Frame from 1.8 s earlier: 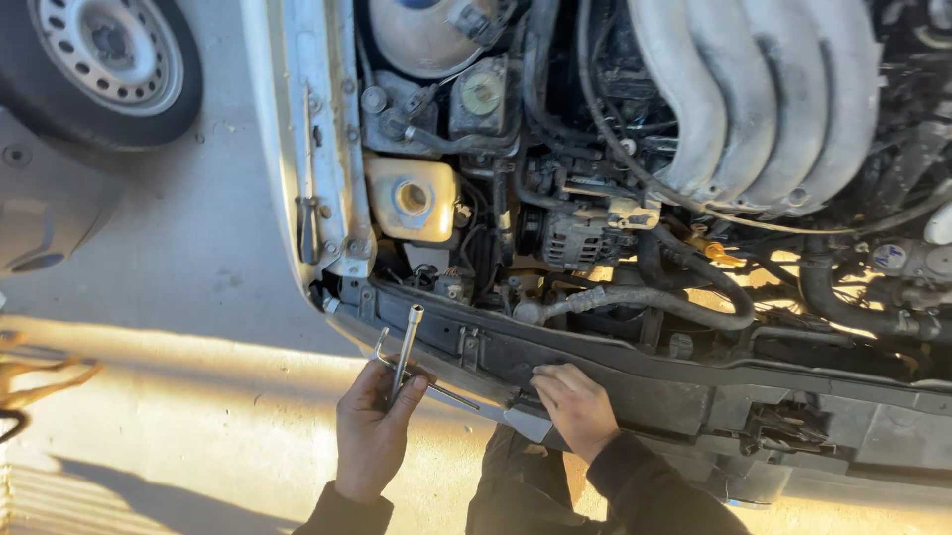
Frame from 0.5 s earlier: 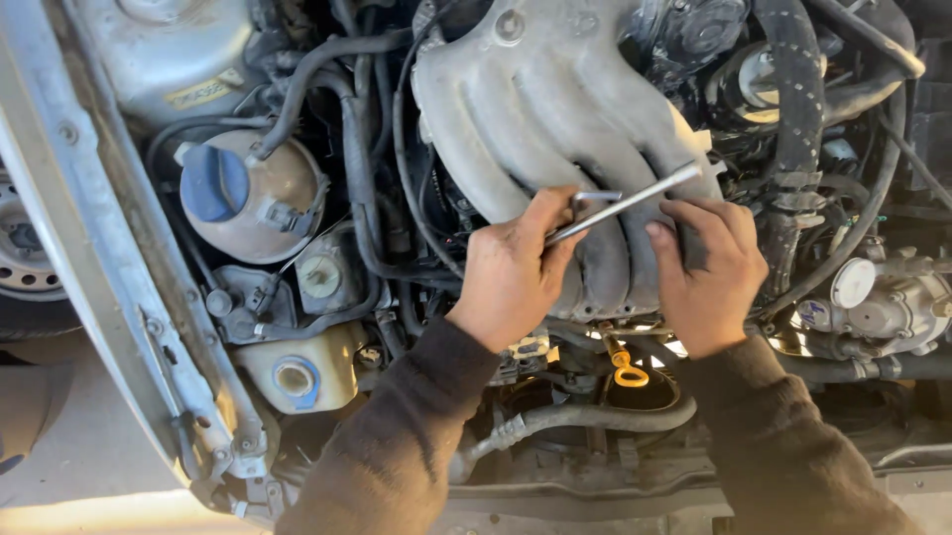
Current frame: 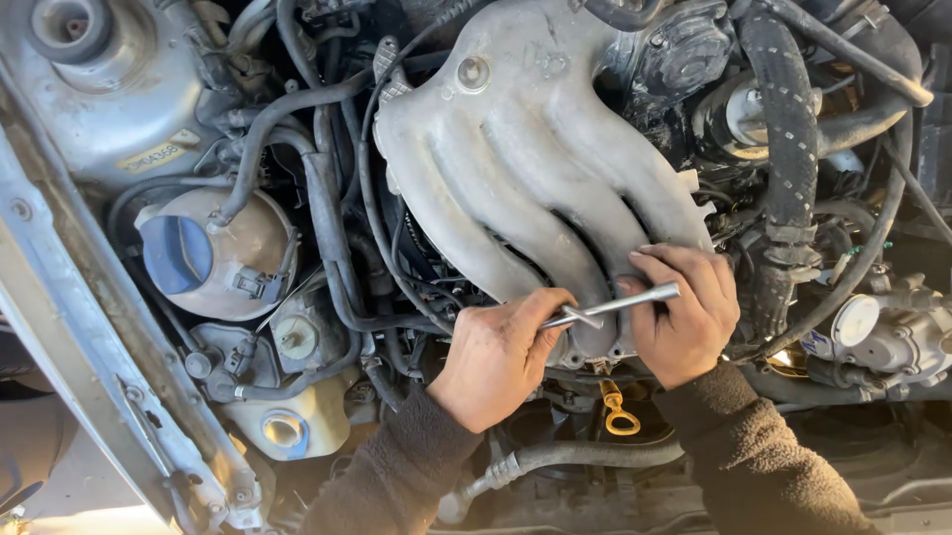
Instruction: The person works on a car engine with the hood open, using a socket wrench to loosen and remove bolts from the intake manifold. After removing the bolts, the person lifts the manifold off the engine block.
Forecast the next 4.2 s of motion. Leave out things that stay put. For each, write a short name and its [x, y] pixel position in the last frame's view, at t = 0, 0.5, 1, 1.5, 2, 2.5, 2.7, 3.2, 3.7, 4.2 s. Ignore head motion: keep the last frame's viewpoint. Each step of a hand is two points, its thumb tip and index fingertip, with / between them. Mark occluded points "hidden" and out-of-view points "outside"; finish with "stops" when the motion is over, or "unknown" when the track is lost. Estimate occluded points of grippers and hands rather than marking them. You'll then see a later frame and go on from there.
chrome socket wrench: [598, 309] [603, 311] [604, 320] [592, 333] [537, 404] [609, 433] [618, 439] [627, 442] [626, 410] [663, 397]
long L-shaped hex key: [574, 315] [572, 322] [568, 330] [565, 339] [580, 328] [564, 317] [566, 314] [569, 308] [572, 301] [596, 303]
left hand: [559, 324]/[564, 298] [555, 327]/[564, 302] [552, 329]/[565, 301] [551, 339]/[574, 308] [532, 435]/[542, 437] [607, 442]/[630, 447] [616, 437]/[643, 449] [612, 403]/[624, 389] [596, 319]/[588, 317] [627, 319]/[616, 309]
right hand: [627, 272]/[638, 255] [626, 280]/[631, 262] [621, 280]/[632, 259] [623, 283]/[634, 262] [599, 317]/[614, 272] [581, 314]/[570, 293] [632, 365]/[620, 320] outside/[640, 480] [693, 468]/[650, 442] [750, 453]/[698, 435]

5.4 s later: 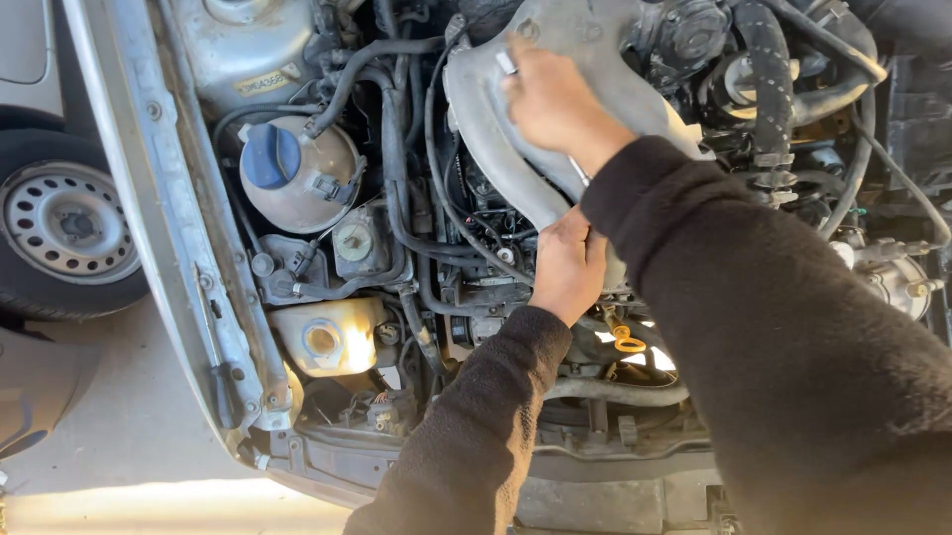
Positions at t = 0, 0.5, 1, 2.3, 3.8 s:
chrome socket wrench: [553, 131] [499, 40] [654, 207] [618, 221] [632, 216]
long L-shaped hex key: hidden hidden [558, 224] [581, 219] [549, 205]
left hand: [602, 220]/[603, 212] [600, 228]/[599, 221] [612, 233]/[605, 223] [588, 221]/[583, 207] [587, 220]/[583, 215]
right hand: [512, 83]/[514, 34] [475, 46]/[481, 46] [595, 233]/[592, 207] [577, 230]/[587, 208] [577, 207]/[573, 204]

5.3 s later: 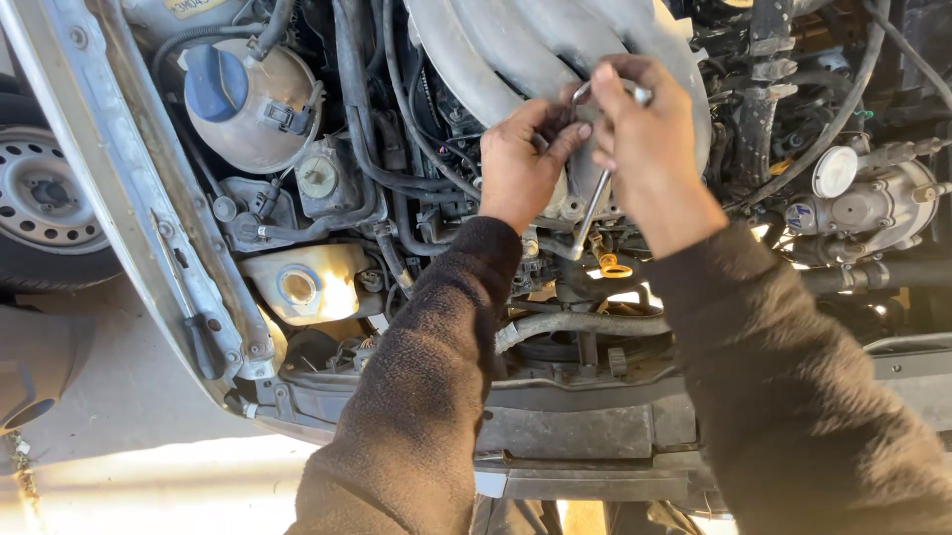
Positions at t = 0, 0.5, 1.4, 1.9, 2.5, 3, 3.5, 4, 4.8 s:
chrome socket wrench: [602, 186] [617, 138] [612, 127] [603, 81] [601, 175] [597, 167] [651, 132] [604, 167] [594, 133]
long L-shaped hex key: [574, 113] [558, 127] [564, 108] [568, 99] [568, 122] [572, 131] [541, 127] [575, 111] [561, 109]
left hand: [581, 128]/[566, 120] [573, 129]/[557, 125] [572, 124]/[550, 123] [568, 126]/[559, 109] [551, 164]/[526, 159] [533, 203]/[519, 190] [563, 142]/[564, 135] [580, 133]/[573, 121] [570, 121]/[556, 120]
right hand: [603, 71]/[596, 66] [550, 126]/[559, 109] [552, 117]/[560, 103] [556, 73]/[567, 60] [594, 63]/[587, 63] [585, 43]/[579, 68] [539, 127]/[547, 114] [605, 44]/[588, 61] [536, 123]/[548, 96]

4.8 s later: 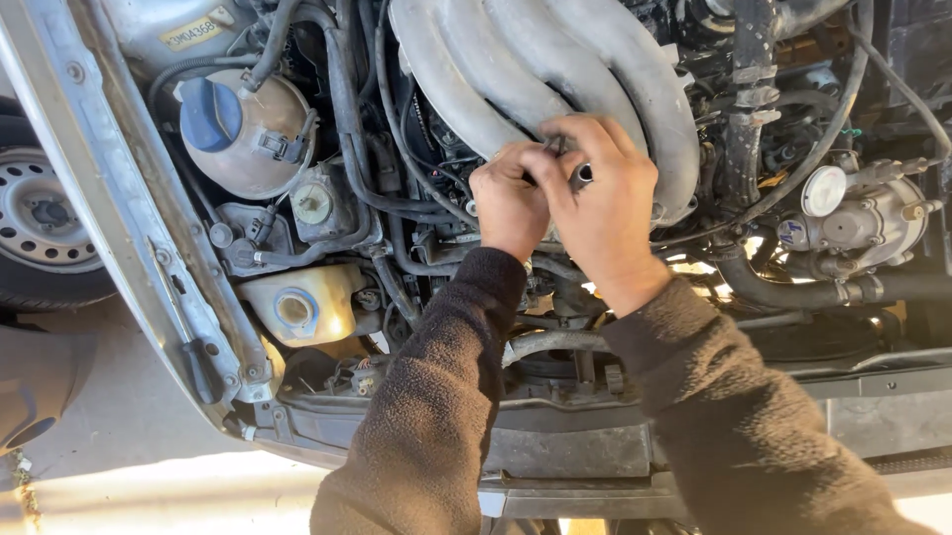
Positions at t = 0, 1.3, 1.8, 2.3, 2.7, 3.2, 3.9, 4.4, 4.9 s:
chrome socket wrench: [585, 174] [601, 171] [572, 148] [594, 213] [596, 131] [610, 194] [607, 120] [604, 123] [595, 124]
long L-shaped hex key: [553, 147] [565, 141] [535, 135] [563, 144] [547, 127] [586, 132] [562, 145] [563, 148] [550, 144]
left hand: [563, 155]/[549, 154] [565, 161]/[555, 152] [567, 160]/[557, 149] [574, 157]/[560, 148] [572, 157]/[561, 149] [586, 170]/[567, 159] [534, 189]/[506, 159] [537, 142]/[551, 159] [551, 173]/[515, 137]
right hand: [528, 164]/[540, 138] [563, 125]/[565, 106] [543, 136]/[543, 117] [581, 115]/[568, 103] [550, 117]/[555, 103] [582, 78]/[577, 80] [555, 96]/[558, 112] [558, 101]/[561, 118] [556, 113]/[568, 114]

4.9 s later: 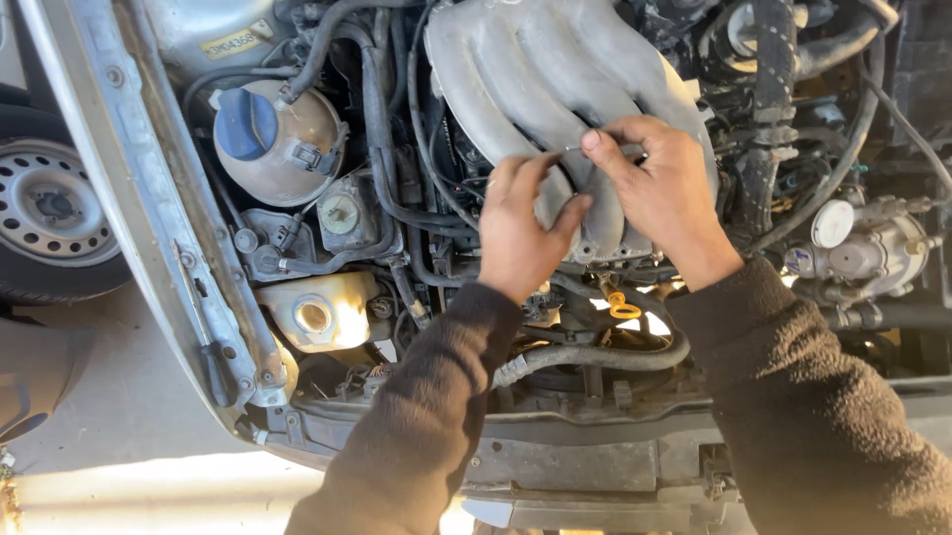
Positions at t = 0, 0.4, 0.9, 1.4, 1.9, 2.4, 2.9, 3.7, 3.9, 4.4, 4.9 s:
chrome socket wrench: [632, 152] [640, 347] [487, 523] [412, 495] [420, 479] [289, 442] [307, 424] [293, 431] stops
long L-shaped hex key: [583, 166] [587, 160] [597, 183] [597, 183] [597, 183] [597, 183] [597, 183] [597, 183] [597, 183] [596, 174] [592, 190]
left hand: [582, 194]/[549, 158] [594, 190]/[572, 160] [467, 526]/[461, 513] [396, 488]/[410, 467] [417, 468]/[427, 442] [337, 430]/[329, 427] [352, 399]/[349, 407] [354, 421]/[341, 431] [503, 319]/[470, 289] [584, 215]/[579, 222] [591, 223]/[585, 216]
right hand: [591, 138]/[600, 139] [711, 220]/[681, 234] [556, 453]/[532, 454] [530, 509]/[535, 481] [511, 500]/[519, 466] [515, 488]/[521, 457] [517, 483]/[524, 450] [612, 401]/[629, 377] [647, 289]/[677, 264] [595, 183]/[591, 131] [600, 174]/[593, 154]

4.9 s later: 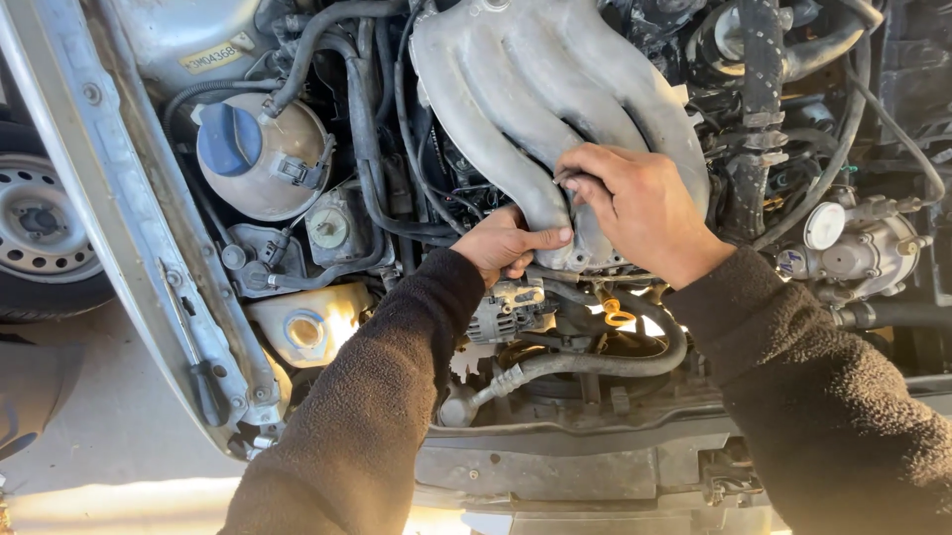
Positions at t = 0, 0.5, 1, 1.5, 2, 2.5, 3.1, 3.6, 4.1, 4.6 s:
long L-shaped hex key: [568, 196] [577, 191] [586, 186] [586, 181] [601, 181] [609, 217] [635, 230] [634, 175] [631, 180] [633, 169]
left hand: [568, 229]/[563, 221] [551, 247]/[561, 228] [554, 250]/[564, 236] [551, 248]/[565, 225] [550, 237]/[556, 222] [570, 230]/[566, 226] [569, 231]/[568, 237] [574, 224]/[565, 232] [568, 218]/[562, 224] [572, 217]/[561, 220]
right hand: [574, 182]/[566, 163] [585, 174]/[573, 170] [587, 163]/[579, 161] [594, 157]/[584, 155] [599, 157]/[598, 156] [625, 215]/[621, 209] [669, 193]/[664, 181] [691, 93]/[680, 81] stops

